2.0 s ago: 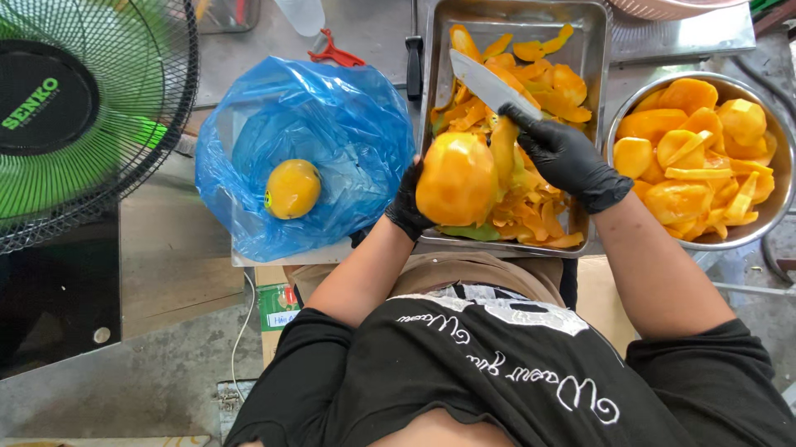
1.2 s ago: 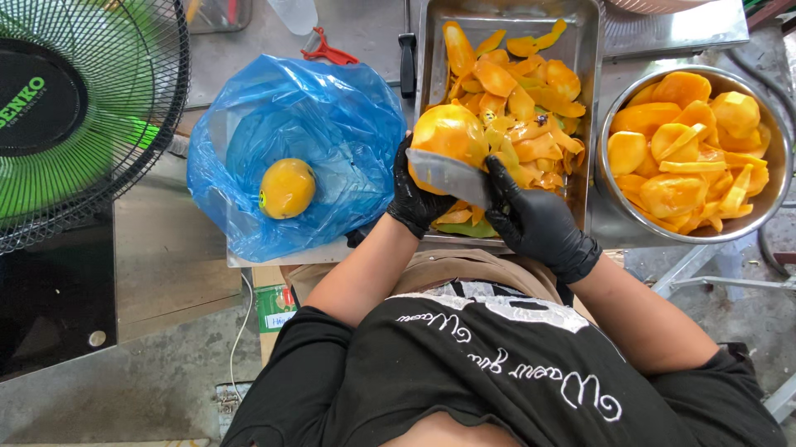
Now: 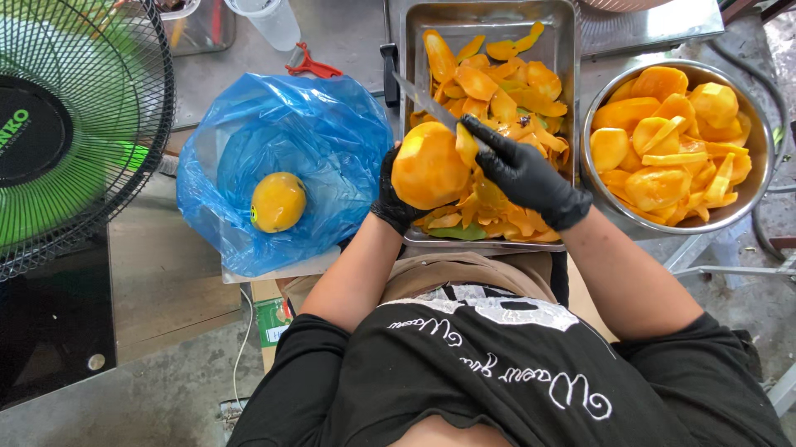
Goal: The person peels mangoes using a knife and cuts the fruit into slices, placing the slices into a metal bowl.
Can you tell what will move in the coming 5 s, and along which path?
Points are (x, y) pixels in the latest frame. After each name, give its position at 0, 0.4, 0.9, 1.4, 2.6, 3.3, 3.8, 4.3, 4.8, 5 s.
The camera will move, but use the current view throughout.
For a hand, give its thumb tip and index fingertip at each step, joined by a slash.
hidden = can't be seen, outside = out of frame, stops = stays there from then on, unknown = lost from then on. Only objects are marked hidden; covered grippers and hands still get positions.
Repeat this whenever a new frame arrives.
kitchen knife with black handle: (448, 119) (488, 93) (472, 115) (468, 150) (458, 179) (441, 187) (492, 152) (516, 139) (535, 108) (544, 98)
large peeled mango: hidden hidden hidden (439, 171) (434, 147) (456, 163) (460, 183) (471, 180) stops
right hand: (480, 157)/(471, 122) (492, 152)/(476, 124) (466, 189)/(491, 123) (498, 190)/(510, 121) (496, 205)/(481, 142) (491, 213)/(474, 151) (534, 163)/(541, 215) (559, 145)/(580, 212) (577, 115)/(591, 186) (588, 104)/(588, 169)

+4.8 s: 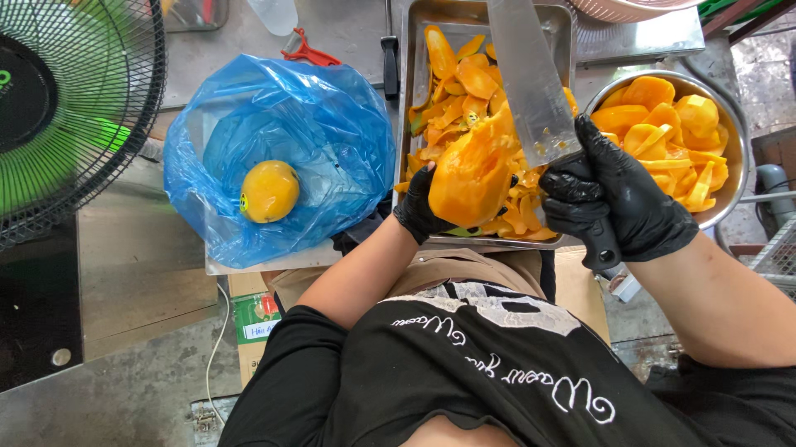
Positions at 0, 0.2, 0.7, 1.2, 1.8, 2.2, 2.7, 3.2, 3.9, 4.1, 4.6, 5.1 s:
kitchen knife with black handle: (544, 109) (552, 100) (568, 84) (510, 136) (451, 193) (460, 140) (502, 136) (545, 185) (586, 182) (575, 197) (581, 192) (591, 176)
large peeled mango: (470, 180) (474, 183) (476, 185) (462, 187) (444, 155) (439, 173) (439, 168) (522, 129) (574, 127) (569, 125) (570, 128) (579, 132)
left hand: (431, 158)/(486, 143) (434, 163)/(489, 150) (441, 170)/(491, 159) (437, 165)/(481, 153) (419, 148)/(457, 134) (421, 146)/(456, 136) (416, 138)/(448, 126) (491, 96)/(524, 78) (546, 89)/(592, 87) (550, 89)/(591, 82) (551, 93)/(594, 89) (565, 97)/(603, 98)
right hand: (583, 118)/(594, 188) (594, 108)/(591, 172) (599, 76)/(569, 111) (527, 140)/(528, 167) (483, 221)/(483, 168) (498, 188)/(491, 145) (521, 142)/(518, 168) (573, 244)/(566, 192) (594, 221)/(623, 176) (582, 231)/(627, 185) (588, 220)/(632, 174) (599, 197)/(629, 163)

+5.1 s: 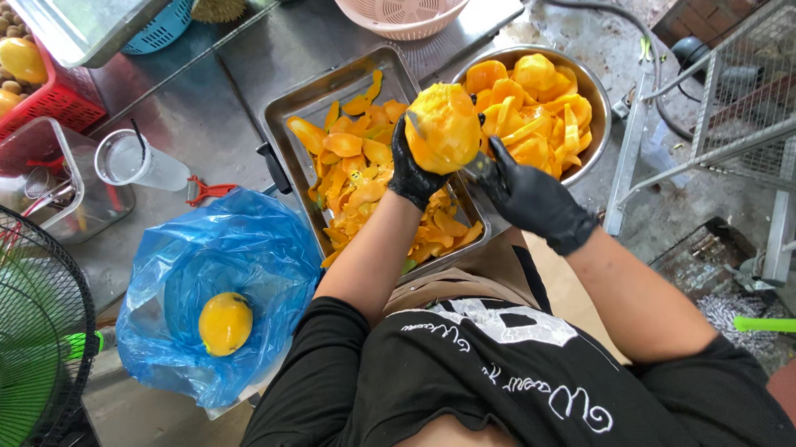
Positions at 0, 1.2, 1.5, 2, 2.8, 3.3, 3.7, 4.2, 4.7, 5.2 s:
kitchen knife with black handle: (470, 164) (540, 138) (548, 149) (519, 104) (487, 189) (467, 181) (461, 167) (486, 159) (484, 147) (503, 144)
large peeled mango: (443, 128) (473, 147) (454, 140) (476, 123) (448, 133) (450, 128) (448, 119) (442, 118) (459, 126) (474, 140)
left hand: (412, 107)/(444, 90) (444, 127)/(474, 118) (414, 128)/(446, 114) (411, 112)/(455, 95) (412, 114)/(448, 100) (417, 108)/(449, 90) (413, 95)/(442, 76) (410, 94)/(441, 73) (446, 104)/(474, 87) (450, 119)/(484, 103)
right hand: (485, 180)/(496, 135) (544, 148)/(562, 115) (564, 161)/(582, 131) (516, 134)/(488, 147) (516, 224)/(513, 169) (488, 205)/(506, 137) (481, 191)/(505, 119) (492, 178)/(521, 110) (487, 155)/(509, 101) (508, 156)/(527, 121)

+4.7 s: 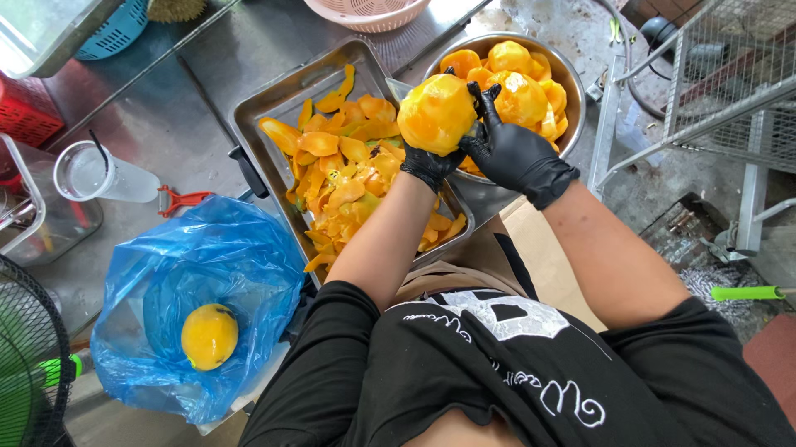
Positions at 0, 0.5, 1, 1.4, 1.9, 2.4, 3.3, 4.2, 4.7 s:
kitchen knife with black handle: (463, 134) (482, 130) (507, 133) (547, 142) (458, 91) hidden hidden (494, 64) (490, 164)
large peeled mango: (437, 114) (452, 128) (448, 144) (409, 151) (416, 154) (424, 155) (417, 156) (422, 142) (450, 123)
left hand: (421, 92)/(449, 73) (426, 107)/(460, 89) (418, 123)/(452, 110) (377, 135)/(399, 127) (385, 141)/(407, 126) (395, 140)/(418, 126) (386, 142)/(411, 128) (384, 144)/(405, 117) (425, 107)/(438, 106)
right hand: (466, 142)/(484, 85) (488, 142)/(505, 105) (509, 142)/(521, 106) (582, 170)/(589, 142) (490, 116)/(467, 79) (475, 134)/(466, 104) (552, 149)/(535, 112) (523, 94)/(498, 60) (525, 194)/(514, 153)

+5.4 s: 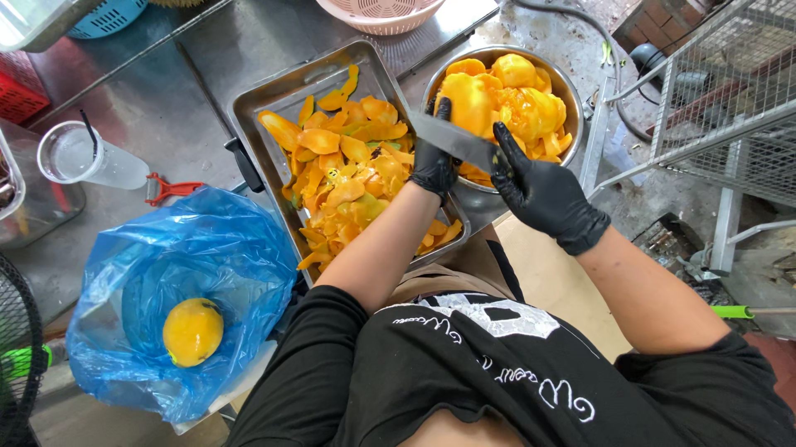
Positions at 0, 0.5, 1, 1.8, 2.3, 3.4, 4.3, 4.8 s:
kitchen knife with black handle: (466, 147) (466, 147) (456, 122) (474, 86) (529, 52) (490, 137) (460, 102) (515, 79)
large peeled mango: (464, 107) (463, 106) (471, 114) (466, 134) (446, 125) (457, 84) (467, 136) (432, 123)
left hand: (446, 103)/(457, 94) (445, 102)/(449, 86) (455, 105)/(461, 98) (464, 115)/(477, 108) (401, 90)/(449, 84) (445, 74)/(451, 59) (465, 113)/(475, 108) (429, 99)/(450, 111)
right hand: (498, 173)/(503, 121) (493, 178)/(505, 124) (489, 156)/(510, 104) (508, 125)/(505, 93) (549, 106)/(534, 71) (507, 170)/(541, 105) (495, 137)/(501, 89) (538, 116)/(523, 85)

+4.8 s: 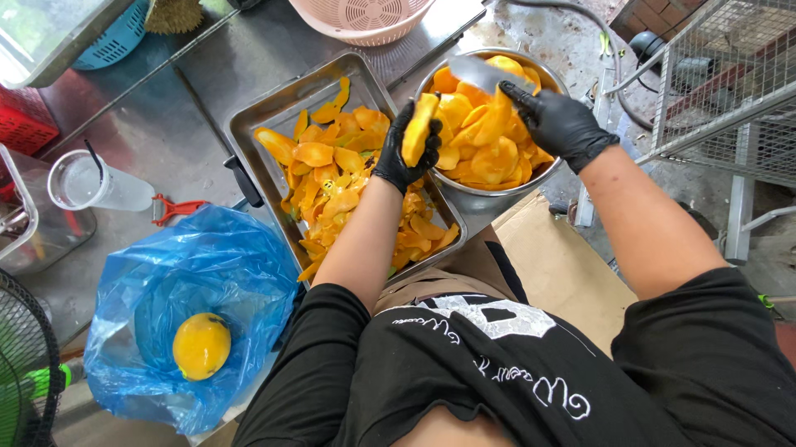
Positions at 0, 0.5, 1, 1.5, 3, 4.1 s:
kitchen knife with black handle: (495, 79) (493, 107) (442, 179) (430, 169) (448, 93) (516, 88)
large peeled mango: (419, 129) (417, 122) (416, 126) (422, 127) (466, 140) (383, 118)
left hand: (414, 106)/(435, 115) (365, 103)/(402, 72) (395, 100)/(417, 90) (404, 101)/(429, 92) (445, 108)/(466, 102) (354, 95)/(391, 74)
right hand: (521, 113)/(504, 85) (519, 148)/(526, 96) (478, 204)/(469, 156) (460, 191)/(454, 139) (485, 121)/(493, 77) (536, 119)/(560, 58)

